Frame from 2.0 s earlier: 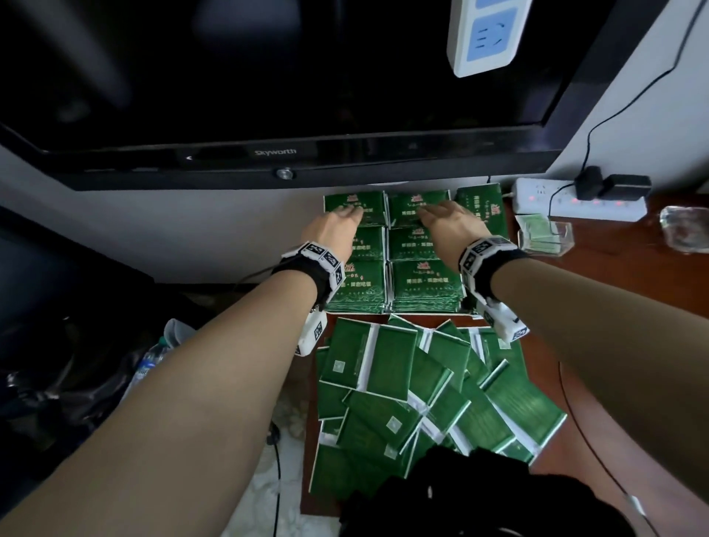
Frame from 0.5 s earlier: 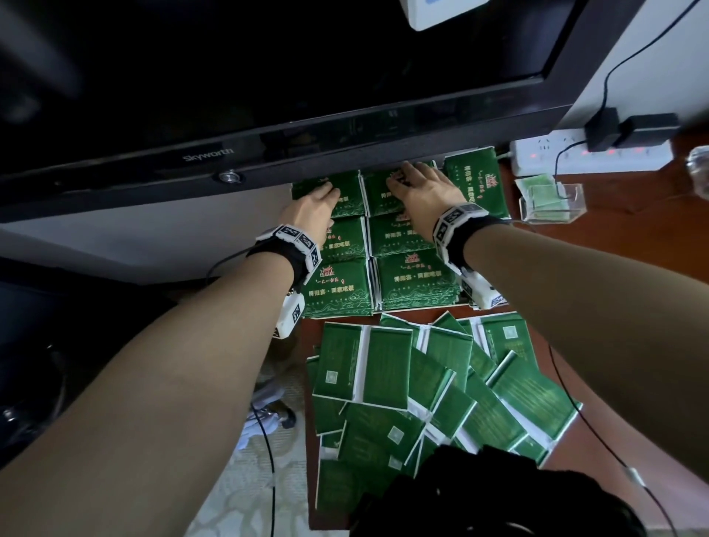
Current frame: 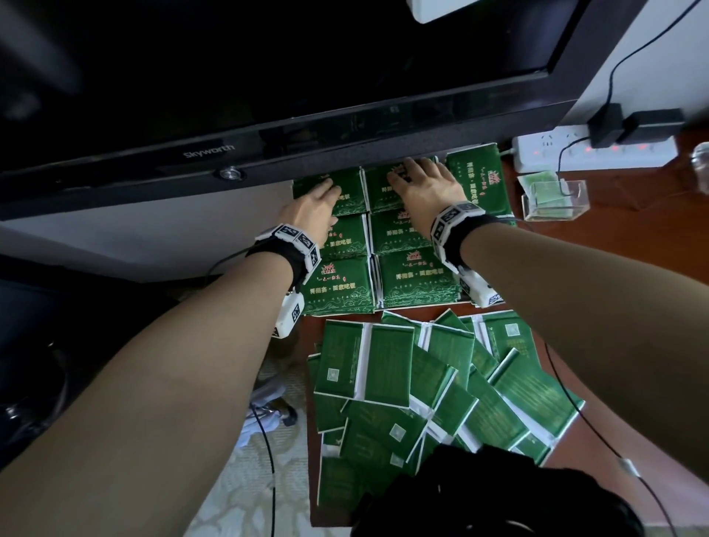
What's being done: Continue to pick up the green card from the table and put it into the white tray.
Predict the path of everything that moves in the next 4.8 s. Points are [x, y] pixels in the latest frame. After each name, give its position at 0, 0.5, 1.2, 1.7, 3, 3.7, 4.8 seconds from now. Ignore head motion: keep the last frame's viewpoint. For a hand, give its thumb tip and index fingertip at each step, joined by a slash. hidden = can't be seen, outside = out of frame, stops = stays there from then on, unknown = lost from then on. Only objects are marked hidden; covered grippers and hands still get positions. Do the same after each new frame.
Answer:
green card with gold print: [364, 361] [364, 361] [364, 361] [364, 361] [408, 385] [618, 379] outside
green card with gold print: [532, 405] [532, 405] [532, 405] [532, 405] [527, 412] [694, 348] outside
left hand: [330, 215]/[335, 182] [362, 262]/[358, 234] [402, 469]/[403, 436] [408, 396]/[415, 374] [422, 368]/[427, 340] [602, 345]/[588, 336] outside/[667, 512]
right hand: [428, 204]/[394, 167] [456, 241]/[434, 218] [597, 415]/[566, 393] [564, 393]/[550, 363] [531, 404]/[550, 381] outside/[696, 317] outside

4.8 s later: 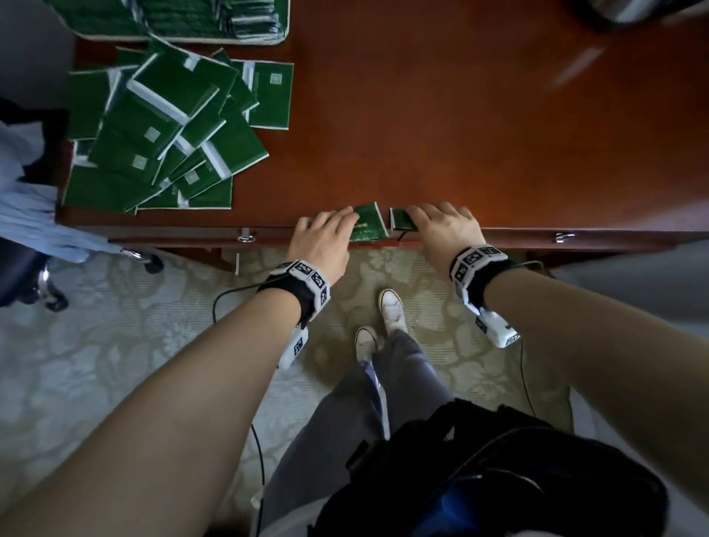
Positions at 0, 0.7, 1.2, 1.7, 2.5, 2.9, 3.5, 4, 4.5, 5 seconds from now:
green card with gold print: [362, 224] [332, 165] outside outside outside outside outside outside outside outside
green card with gold print: [411, 219] [379, 137] outside outside outside outside outside outside outside outside
left hand: [339, 247]/[353, 213] [305, 166]/[310, 158] outside outside outside outside outside outside outside [170, 98]/[188, 65]
right hand: [429, 238]/[412, 206] [411, 148]/[394, 136] outside outside outside outside outside outside outside [245, 123]/[252, 123]

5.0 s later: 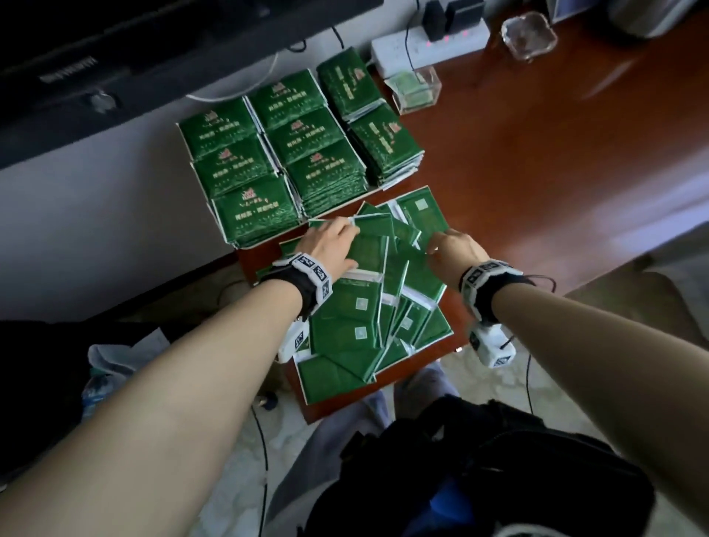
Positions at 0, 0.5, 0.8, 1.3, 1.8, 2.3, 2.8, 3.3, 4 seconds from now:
green card with gold print: [357, 275] [360, 275] [350, 271] [401, 268] [484, 249] [487, 252] [494, 268] [491, 272] [487, 255]
green card with gold print: [393, 288] [392, 294] [402, 274] [472, 259] [555, 210] [563, 205] [565, 204] [562, 212] [568, 197]
left hand: [356, 264]/[354, 229] [352, 269]/[351, 232] [346, 266]/[332, 234] [398, 254]/[390, 229] [471, 236]/[462, 223] [472, 238]/[458, 222] [475, 256]/[464, 245] [470, 262]/[464, 253] [470, 248]/[457, 234]
right hand: [434, 255]/[429, 250] [384, 278]/[402, 253] [395, 268]/[414, 262] [493, 230]/[484, 214] [581, 177]/[562, 171] [558, 231]/[533, 199] [560, 251]/[521, 221] [585, 229]/[573, 200] [586, 178]/[574, 154]

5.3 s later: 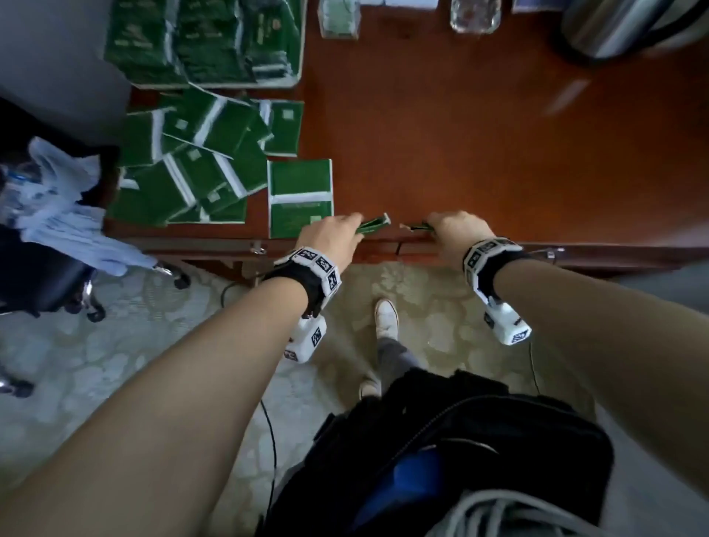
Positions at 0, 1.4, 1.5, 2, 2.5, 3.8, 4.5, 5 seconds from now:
green card with gold print: [371, 225] [96, 4] [106, 6] outside [145, 4] stops
green card with gold print: [421, 227] outside outside outside [203, 7] [209, 4] stops
green card with gold print: [209, 120] [209, 120] [209, 120] [209, 120] [209, 120] [209, 120] [220, 134] [230, 142]
left hand: [360, 232]/[355, 225] [74, 16]/[92, 9] [78, 18]/[97, 13] outside [138, 20]/outside [194, 132]/[213, 116] [231, 123]/[254, 128] [225, 126]/[258, 129]
right hand: [438, 241]/[428, 229] outside outside [207, 3]/outside [210, 28]/outside [306, 132]/[307, 120] [290, 191]/[294, 154] [287, 191]/[296, 158]

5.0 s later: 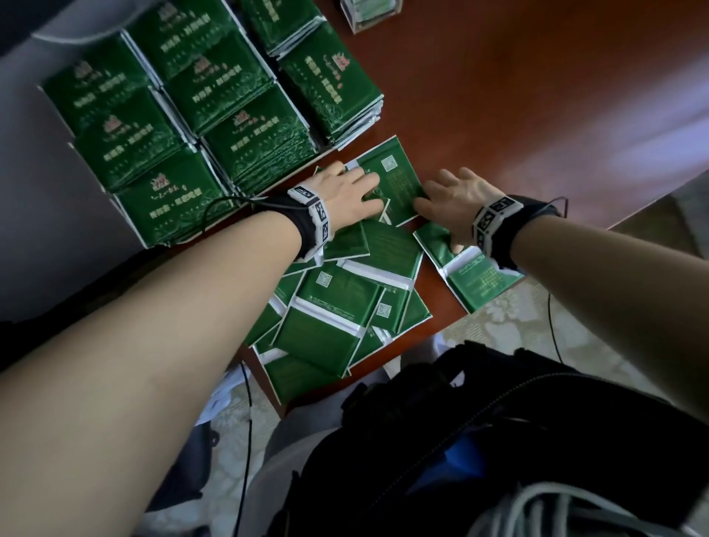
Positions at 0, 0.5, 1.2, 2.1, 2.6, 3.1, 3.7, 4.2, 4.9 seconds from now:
green card with gold print: [466, 264] [473, 263] [567, 129] [601, 210] [602, 217] [523, 130] [245, 136] [231, 136] [250, 144]
green card with gold print: [332, 235] [345, 237] [473, 169] [526, 256] [547, 252] [400, 214] [141, 193] [158, 190] [178, 203]
left hand: [325, 222]/[364, 201] [350, 221]/[356, 201] [472, 144]/[457, 138] [529, 279]/[545, 230] [551, 270]/[548, 239] [442, 255]/[399, 239] [127, 234]/[130, 190] [126, 221]/[135, 166] [208, 227]/[175, 178]
right hand: [453, 253]/[426, 207] [458, 249]/[448, 216] [582, 97]/[544, 96] [593, 247]/[587, 201] [623, 227]/[585, 205] [582, 93]/[512, 93] [329, 103]/[267, 95] [284, 119]/[240, 108] [270, 157]/[222, 124]

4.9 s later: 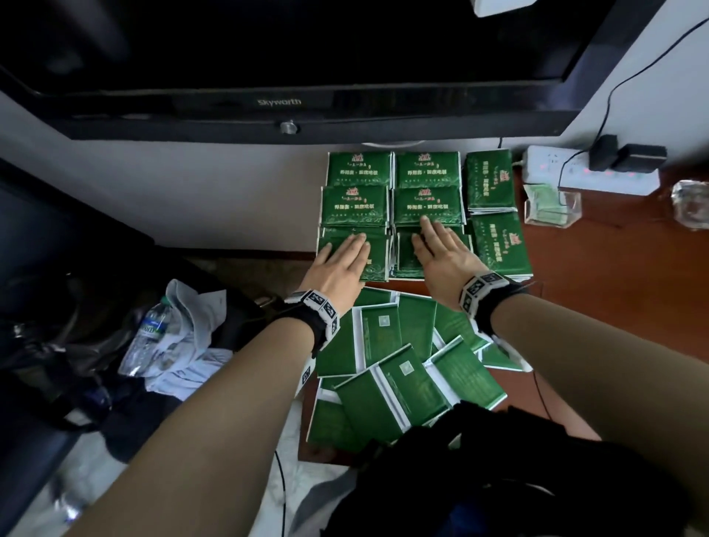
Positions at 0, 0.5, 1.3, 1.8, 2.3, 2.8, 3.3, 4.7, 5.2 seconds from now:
green card with gold print: [361, 338] [361, 338] [361, 338] [361, 338] [361, 338] [391, 328] [396, 326] [520, 380] [558, 406]
green card with gold print: [391, 397] [391, 397] [391, 397] [391, 397] [391, 397] [391, 397] [388, 401] [631, 414] [653, 411]
left hand: [361, 279]/[365, 240] [356, 277]/[365, 233] [371, 269]/[366, 236] [366, 273]/[389, 245] [373, 305]/[394, 265] [365, 343]/[402, 331] [368, 342]/[411, 325] [531, 370]/[520, 346] [590, 457]/[569, 390]
right hand: [433, 265]/[418, 229] [420, 264]/[412, 226] [421, 267]/[411, 227] [420, 268]/[412, 227] [441, 287]/[439, 255] [400, 393]/[440, 367] [391, 397]/[437, 364] [654, 388]/[633, 384] [627, 443]/[630, 380]

